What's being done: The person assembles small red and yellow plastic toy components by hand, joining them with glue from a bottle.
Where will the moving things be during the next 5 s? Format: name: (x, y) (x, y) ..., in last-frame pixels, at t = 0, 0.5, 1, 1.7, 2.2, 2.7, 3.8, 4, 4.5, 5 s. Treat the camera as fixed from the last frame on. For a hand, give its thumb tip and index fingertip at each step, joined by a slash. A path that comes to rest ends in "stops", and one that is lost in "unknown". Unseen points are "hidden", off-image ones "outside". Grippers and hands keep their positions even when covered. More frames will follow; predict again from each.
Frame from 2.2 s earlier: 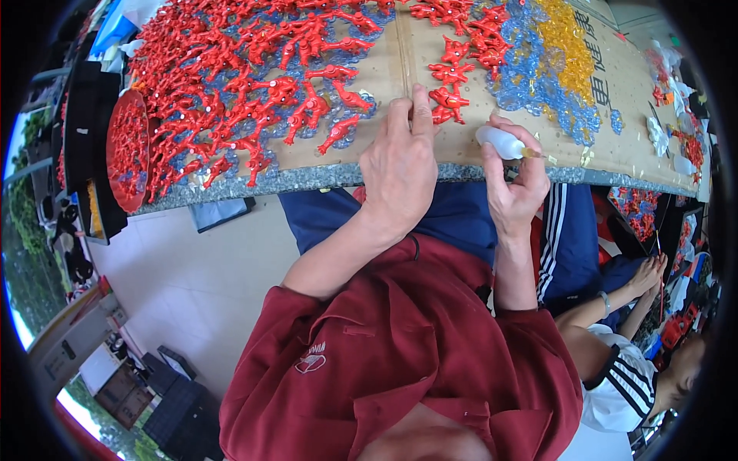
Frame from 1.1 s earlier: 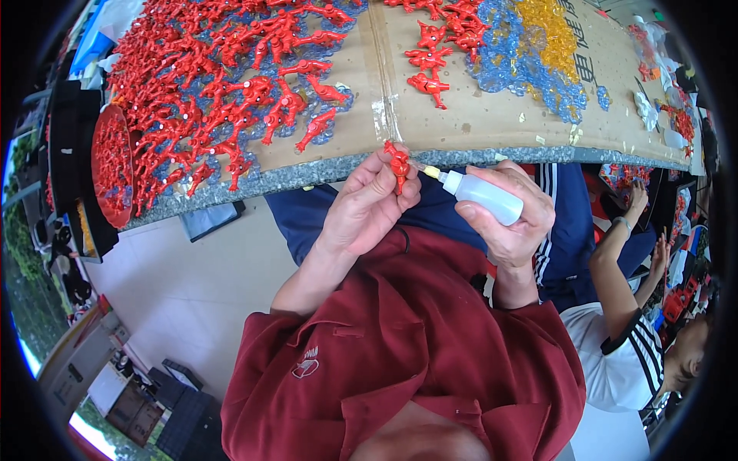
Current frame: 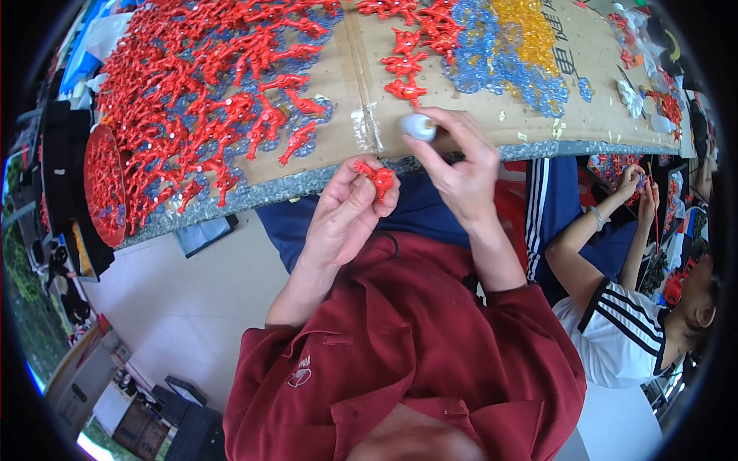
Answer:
white glue bottle: (419, 127) (405, 117) stops
red toy figure: (376, 177) (385, 174) (405, 175) (396, 181) (413, 195) (413, 202) (399, 208) (396, 215) (391, 214) (390, 214)
blue toy base with yellow piece: hidden (470, 92) (442, 183) (424, 204) (435, 206) (431, 215) (415, 228) (412, 235) (401, 239) (403, 237)
left hand: (364, 184)/(378, 166) (372, 184)/(385, 158) (392, 184)/(402, 159) (389, 190)/(397, 167) (405, 197)/(409, 185) (406, 200)/(413, 189) (400, 212)/(397, 210) (398, 216)/(395, 214) (377, 229)/(378, 222) (390, 219)/(392, 220)
right hand: (416, 140)/(427, 114) (475, 103)/(487, 89) (447, 197)/(448, 186) (424, 232)/(427, 190) (435, 209)/(438, 187) (428, 226)/(437, 197) (418, 232)/(428, 214) (415, 240)/(423, 220) (404, 241)/(417, 223) (405, 241)/(415, 220)

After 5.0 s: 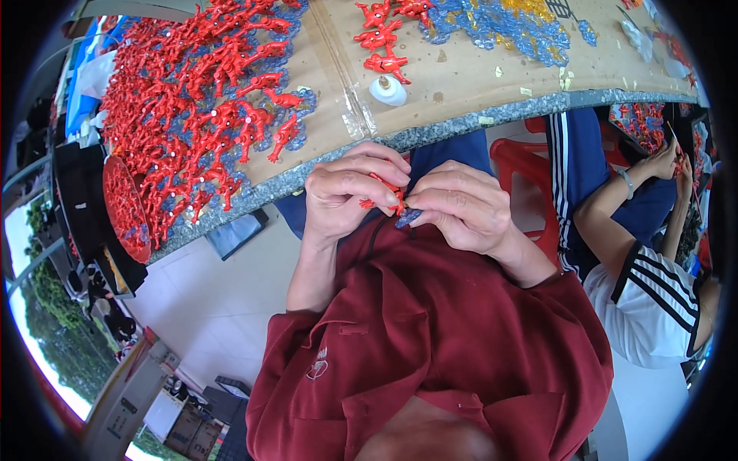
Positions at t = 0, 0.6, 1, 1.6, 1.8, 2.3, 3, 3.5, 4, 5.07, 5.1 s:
white glue bottle: (389, 91) (389, 91) (421, 89) (475, 95) (459, 93) (504, 89) (467, 117) (473, 166) (474, 168) (402, 86) (399, 81)
red toy figure: (387, 195) (307, 122) (300, 122) stops
red toy figure: (386, 65) (386, 65) (386, 65) (412, 78) (416, 80) (426, 86) (394, 149) (370, 138) (371, 135) (363, 142) (365, 142)
blue toy base with yellow piece: (408, 217) hidden hidden (305, 126) stops
left hand: (393, 200)/(393, 201) (322, 127)/(308, 112) (385, 128)/(371, 98) (412, 99)/(411, 73) (428, 106)/(430, 75) (428, 97)/(427, 78) (395, 156)/(394, 135) (353, 146)/(370, 126) (355, 145)/(373, 121) (351, 151)/(365, 125) (350, 152)/(364, 125)
right hand: (411, 220)/(416, 198) (418, 139)/(429, 101) (417, 104)/(429, 75) (459, 102)/(468, 77) (450, 101)/(461, 71) (490, 95)/(498, 67) (451, 134)/(463, 91) (446, 179)/(463, 137) (446, 181)/(462, 139) (416, 101)/(416, 70) (409, 98)/(409, 68)

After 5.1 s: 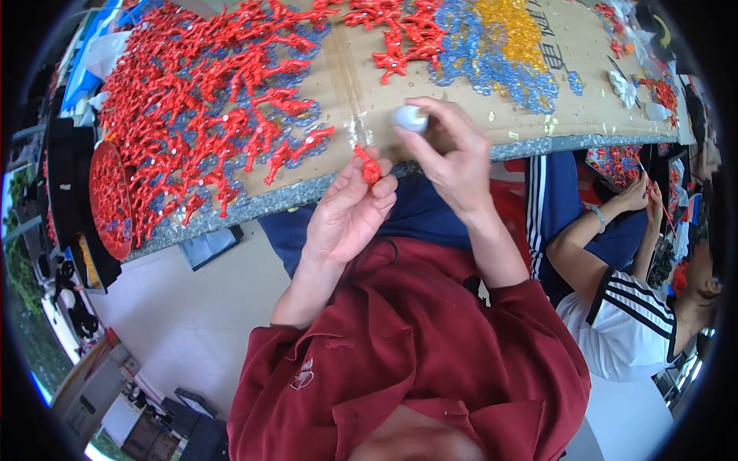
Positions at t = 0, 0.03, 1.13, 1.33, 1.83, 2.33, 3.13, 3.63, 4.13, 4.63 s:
red toy figure: (368, 166) (371, 166) (395, 172) (403, 168) (404, 177) (408, 181) (401, 206) (396, 220) (397, 218) (378, 200)
blue toy base with yellow piece: hidden hidden (446, 116) (438, 142) (433, 176) (434, 193) (422, 224) (416, 237) (414, 236) (405, 215)
left hand: (355, 174)/(370, 151) (354, 174)/(369, 151) (380, 176)/(395, 158) (389, 171)/(407, 154) (395, 184)/(407, 165) (403, 186)/(402, 167) (403, 218)/(392, 210) (398, 222)/(389, 220) (400, 227)/(392, 219) (389, 210)/(379, 194)
right hand: (417, 134)/(423, 106) (412, 131)/(417, 103) (454, 125)/(454, 104) (441, 156)/(442, 124) (442, 181)/(437, 153) (440, 199)/(443, 178) (424, 228)/(431, 207) (416, 241)/(422, 220) (413, 236)/(420, 218) (412, 217)/(415, 191)

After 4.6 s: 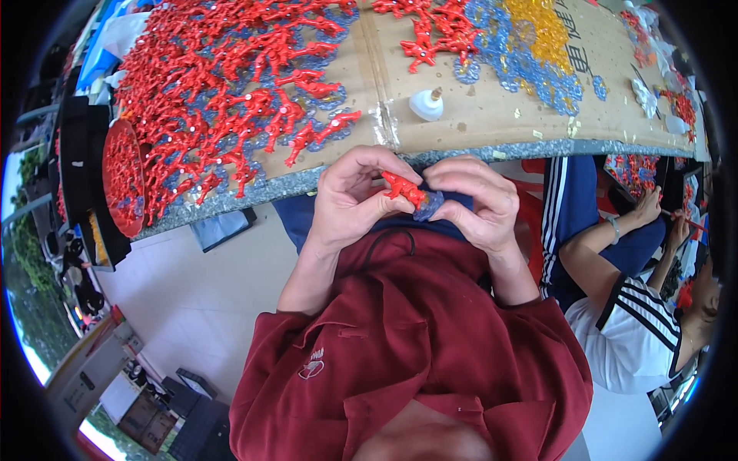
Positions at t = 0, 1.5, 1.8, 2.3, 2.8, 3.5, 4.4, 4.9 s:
white glue bottle: (427, 105) (493, 115) (505, 125) (498, 187) (495, 187) (515, 181) (424, 100) (424, 100)
red toy figure: (402, 188) (361, 105) stops
red toy figure: (421, 51) (430, 46) (434, 115) (399, 146) (404, 146) (407, 146) (411, 158) (419, 158)
blue toy base with yellow piece: (428, 205) hidden hidden (363, 111) stops
blue toy base with yellow piece: (466, 70) (466, 70) (466, 70) (466, 70) (466, 70) (466, 70) (466, 100) (472, 120)
left hand: (411, 199)/(403, 182) (435, 70)/(422, 35) (443, 117)/(440, 90) (383, 145)/(400, 132) (386, 143)/(406, 133) (387, 143)/(411, 133) (396, 151)/(413, 147) (404, 154)/(423, 146)
right hand: (433, 209)/(438, 182) (477, 125)/(495, 107) (483, 133)/(498, 108) (464, 197)/(488, 159) (463, 196)/(484, 161) (482, 190)/(499, 155) (470, 111)/(485, 88) (473, 137)/(480, 105)

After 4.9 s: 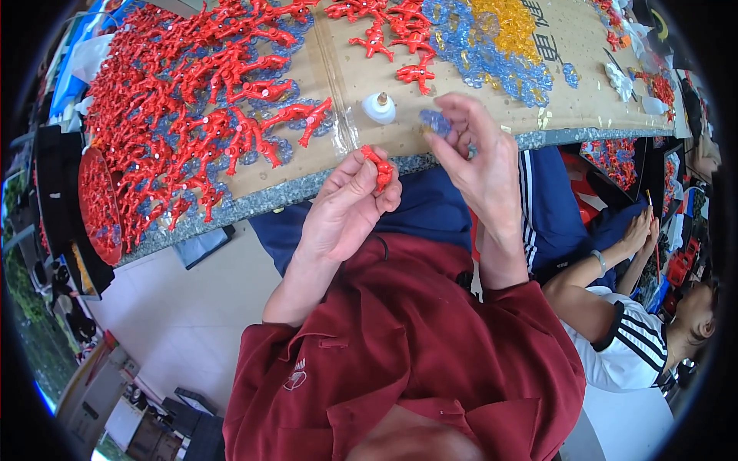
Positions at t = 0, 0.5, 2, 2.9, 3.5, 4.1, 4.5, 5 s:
white glue bottle: (378, 108) (378, 108) (378, 108) (378, 108) (459, 114) (496, 136) (460, 183) (448, 186)
red toy figure: (315, 119) (315, 119) (315, 119) (315, 119) (339, 66) (331, 51) stops
red toy figure: (379, 167) (386, 188) (380, 202) (341, 150) (340, 113) (340, 77) stops
red toy figure: (415, 75) (415, 75) (415, 75) (415, 75) (415, 75) (425, 126) (355, 152) (357, 155)
blue toy base with yellow piece: (434, 122) (407, 175) (399, 222) (351, 150) (345, 119) (339, 89) stops
left hand: (364, 164)/(384, 154) (371, 185)/(392, 170) (384, 210)/(382, 195) (342, 157)/(338, 138) (377, 81)/(366, 51) (421, 133)/(423, 106) (340, 158)/(350, 137) (338, 156)/(357, 148)
right hand: (437, 138)/(442, 105) (421, 192)/(405, 155) (399, 232)/(409, 208) (401, 141)/(415, 109) (448, 129)/(468, 104) (477, 144)/(499, 114) (424, 195)/(448, 152) (420, 198)/(440, 156)

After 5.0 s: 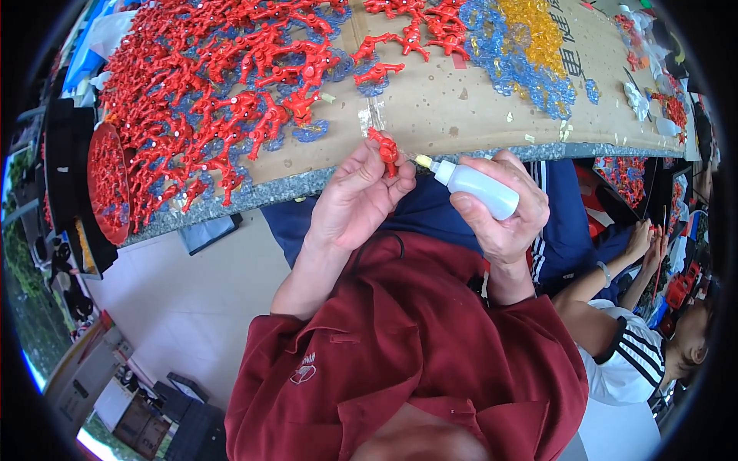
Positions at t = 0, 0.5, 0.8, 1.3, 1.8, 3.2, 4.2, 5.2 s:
white glue bottle: (479, 188) (488, 197) (507, 185) (437, 100) (430, 100) stops
red toy figure: (386, 151) (390, 149) (389, 153) (389, 161) (393, 160) (416, 184) (428, 194) (409, 199)
blue toy base with yellow piece: hidden hidden hidden hidden (499, 84) (448, 196) (444, 213) (431, 216)
left hand: (368, 150)/(386, 144) (373, 150)/(387, 136) (378, 157)/(390, 136) (378, 168)/(390, 143) (380, 160)/(397, 147) (410, 184)/(409, 170) (418, 190)/(425, 176) (412, 207)/(405, 194)
right hand: (447, 198)/(469, 159) (456, 203)/(475, 167) (470, 198)/(487, 163) (426, 115)/(441, 88) (499, 94)/(511, 80) (454, 201)/(462, 176) (446, 219)/(454, 194) (434, 219)/(441, 200)

